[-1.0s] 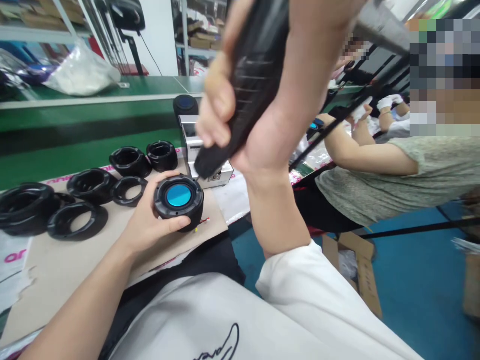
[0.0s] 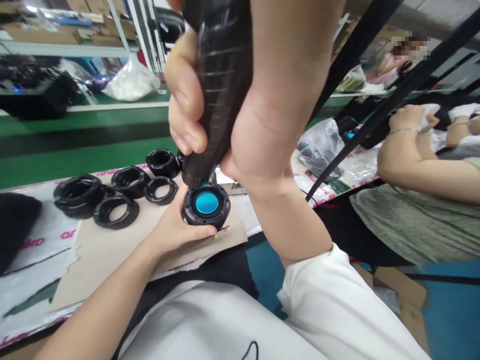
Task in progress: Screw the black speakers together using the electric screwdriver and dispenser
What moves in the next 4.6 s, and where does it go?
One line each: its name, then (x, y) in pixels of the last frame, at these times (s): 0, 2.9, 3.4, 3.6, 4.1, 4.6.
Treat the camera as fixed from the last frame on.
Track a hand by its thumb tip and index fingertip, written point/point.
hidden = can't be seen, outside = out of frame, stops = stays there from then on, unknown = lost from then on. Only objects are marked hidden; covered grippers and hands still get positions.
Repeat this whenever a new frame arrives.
black electric screwdriver: (217, 85) (349, 131) (215, 181) (194, 191) (216, 206) (205, 214)
black cylindrical speaker: (206, 208) (71, 153) stops
black cylindrical speaker: (217, 113) (217, 113) (149, 48) (138, 135) (123, 248) (135, 248)
black plastic ring: hidden (204, 180) (204, 180) (204, 180) (204, 180) (193, 214)
left hand: (222, 230)/(206, 183) (192, 117)/(180, 92) (143, 68)/(80, 16) unknown

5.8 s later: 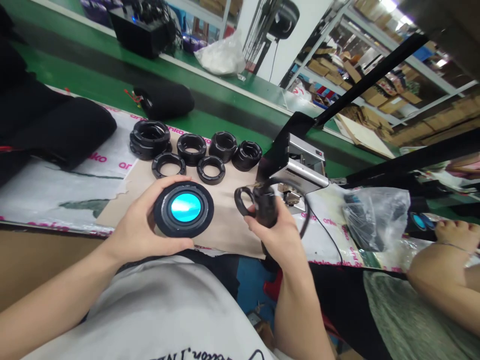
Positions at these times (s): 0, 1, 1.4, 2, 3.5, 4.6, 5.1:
black electric screwdriver: (265, 207) (257, 196) (254, 203) (258, 201) (447, 179) hidden (440, 159)
black cylindrical speaker: (185, 210) (211, 207) (211, 206) (212, 206) (260, 207) (263, 206) (266, 207)
black plastic ring: (246, 201) (215, 205) (215, 203) (216, 203) (270, 206) (273, 206) (277, 207)
left hand: (196, 241)/(193, 180) (220, 237)/(208, 167) (223, 235)/(214, 171) (225, 236)/(208, 164) (270, 223)/(266, 182) (271, 223)/(269, 183) (273, 224)/(273, 184)
right hand: (246, 216)/(252, 204) (225, 236)/(231, 174) (210, 235)/(237, 185) (217, 237)/(235, 183) outside/(387, 169) unknown

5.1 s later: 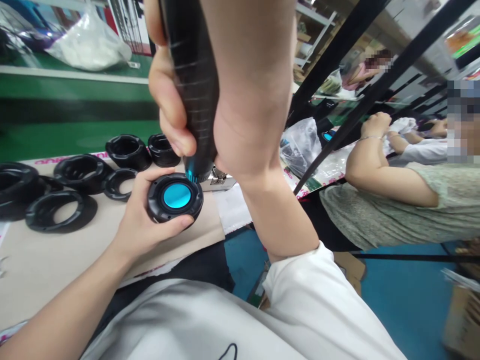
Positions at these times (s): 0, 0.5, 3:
black electric screwdriver: (193, 80) (269, 99) (254, 88)

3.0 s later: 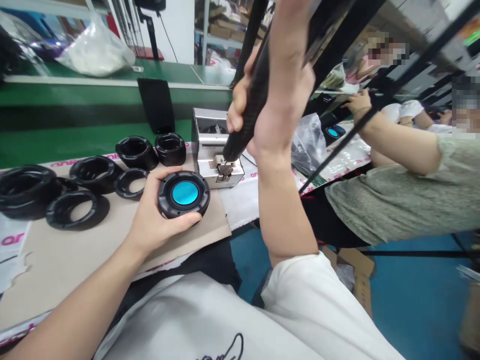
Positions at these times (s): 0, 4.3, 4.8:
black electric screwdriver: (259, 85) (349, 126) (347, 146)
black cylindrical speaker: (184, 197) hidden outside
black cylindrical speaker: (157, 104) (157, 104) (109, 52)
right hand: outside/(253, 61) (382, 100)/(368, 115) (414, 120)/(325, 138)

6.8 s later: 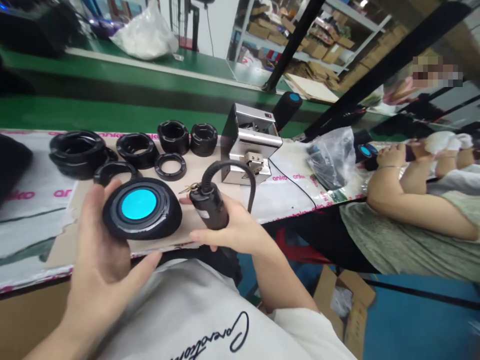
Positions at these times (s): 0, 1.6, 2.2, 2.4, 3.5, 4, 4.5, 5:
black electric screwdriver: (211, 208) (193, 204) (217, 208) (214, 207) (201, 178) (225, 204) (213, 203) (220, 197)
black cylindrical speaker: (143, 209) (116, 220) (142, 209) (152, 209) (156, 208) (155, 208) (155, 203) (155, 202)
black plastic ring: hidden hidden (204, 209) (206, 210) (201, 217) (195, 222) (203, 206) (207, 203)
left hand: (169, 253)/(102, 183) (144, 238)/(79, 185) (169, 233)/(129, 176) (177, 230)/(134, 178) (189, 227)/(140, 175) (187, 227)/(136, 173) (184, 223)/(137, 171) (182, 231)/(137, 170)
right hand: (185, 237)/(187, 204) (214, 210)/(202, 200) (216, 221)/(213, 202) (213, 223)/(211, 202) (209, 189)/(207, 183) (201, 228)/(210, 194) (199, 221)/(208, 188) (215, 217)/(216, 184)

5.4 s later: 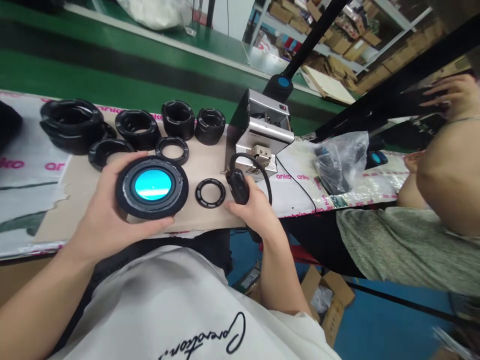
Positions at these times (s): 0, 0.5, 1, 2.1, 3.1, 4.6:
black electric screwdriver: (239, 187) (217, 189) (222, 194) (216, 172) (198, 172) (414, 183)
black cylindrical speaker: (152, 188) (153, 187) (152, 186) (156, 191) (160, 190) (179, 180)
black plastic ring: (210, 193) (206, 193) (202, 201) (169, 181) (155, 186) (175, 176)
left hand: (177, 217)/(147, 149) (179, 212)/(146, 147) (180, 214)/(143, 147) (177, 219)/(158, 153) (178, 218)/(154, 153) (190, 194)/(175, 145)
right hand: (225, 203)/(228, 180) (216, 206)/(213, 177) (221, 211)/(213, 178) (177, 213)/(188, 151) (162, 218)/(167, 143) (460, 165)/(432, 158)

